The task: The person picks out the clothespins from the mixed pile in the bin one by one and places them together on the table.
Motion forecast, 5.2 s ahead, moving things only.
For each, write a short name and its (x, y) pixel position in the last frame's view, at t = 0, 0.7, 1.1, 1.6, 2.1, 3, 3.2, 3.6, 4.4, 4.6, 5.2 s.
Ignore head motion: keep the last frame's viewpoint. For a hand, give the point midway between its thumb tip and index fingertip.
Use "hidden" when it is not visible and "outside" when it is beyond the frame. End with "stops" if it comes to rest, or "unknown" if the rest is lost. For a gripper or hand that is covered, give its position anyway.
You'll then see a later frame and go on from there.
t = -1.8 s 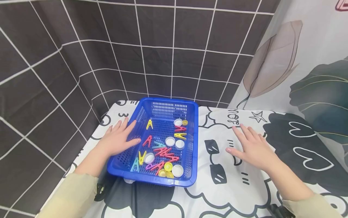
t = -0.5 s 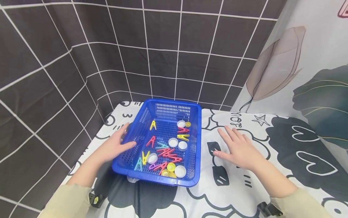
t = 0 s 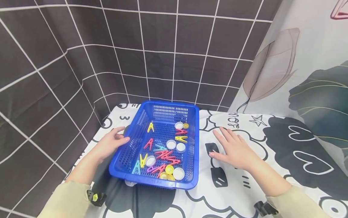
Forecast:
right hand: (215, 142) (214, 143) (210, 141) (199, 141) (186, 142) (166, 155) (164, 157) (162, 161) (151, 155) (151, 152) (154, 170)

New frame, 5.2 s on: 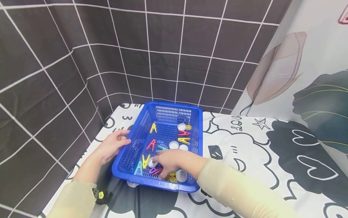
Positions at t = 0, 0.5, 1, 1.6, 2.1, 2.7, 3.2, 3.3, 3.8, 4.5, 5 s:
red clothespin: (159, 171) (159, 171) (159, 171) (159, 170) (159, 170) (160, 166) (167, 156) (173, 153) (196, 140) (219, 135) (224, 138)
right hand: (157, 172) (158, 174) (157, 174) (157, 172) (156, 174) (156, 167) (165, 160) (168, 157) (191, 144) (218, 139) (225, 140)

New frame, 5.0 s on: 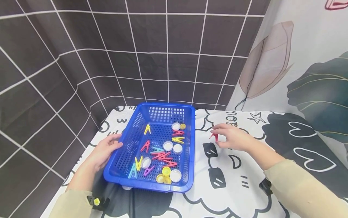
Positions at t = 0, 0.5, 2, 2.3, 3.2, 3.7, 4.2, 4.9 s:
red clothespin: (215, 136) (212, 144) (209, 148) stops
right hand: (217, 137) (214, 144) (210, 148) (210, 148) (190, 130) (172, 142) (166, 154) (160, 166)

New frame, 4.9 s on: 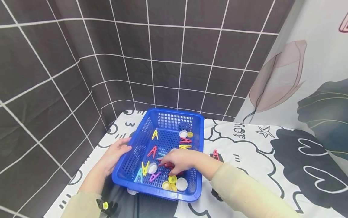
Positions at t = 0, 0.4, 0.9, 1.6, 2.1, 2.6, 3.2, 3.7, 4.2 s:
red clothespin: (170, 167) (170, 167) (169, 170) (167, 172) (163, 173) (160, 169) (164, 156) (177, 147) (199, 138)
right hand: (166, 172) (169, 176) (168, 177) (166, 178) (161, 179) (157, 174) (161, 161) (177, 147) (203, 137)

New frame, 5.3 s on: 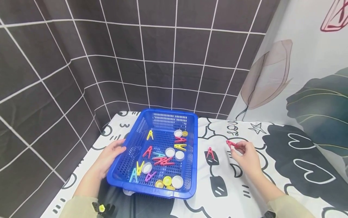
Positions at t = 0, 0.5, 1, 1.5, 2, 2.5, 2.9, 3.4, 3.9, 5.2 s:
red clothespin: (234, 145) (233, 152) (229, 154) (227, 155) stops
right hand: (238, 148) (236, 155) (234, 157) (233, 158) (233, 159) (232, 147) (214, 135) (191, 136) (179, 143) (166, 165)

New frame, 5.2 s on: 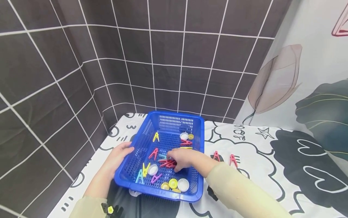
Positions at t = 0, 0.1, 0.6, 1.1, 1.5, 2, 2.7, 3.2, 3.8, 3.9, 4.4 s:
red clothespin: (171, 165) (171, 165) (173, 168) (173, 168) (169, 162) (173, 148) (219, 133) (234, 137) (249, 147) (251, 149) (250, 158)
right hand: (172, 167) (172, 167) (174, 168) (173, 169) (168, 165) (173, 149) (220, 132) (237, 136) (252, 146) (253, 149) (254, 158)

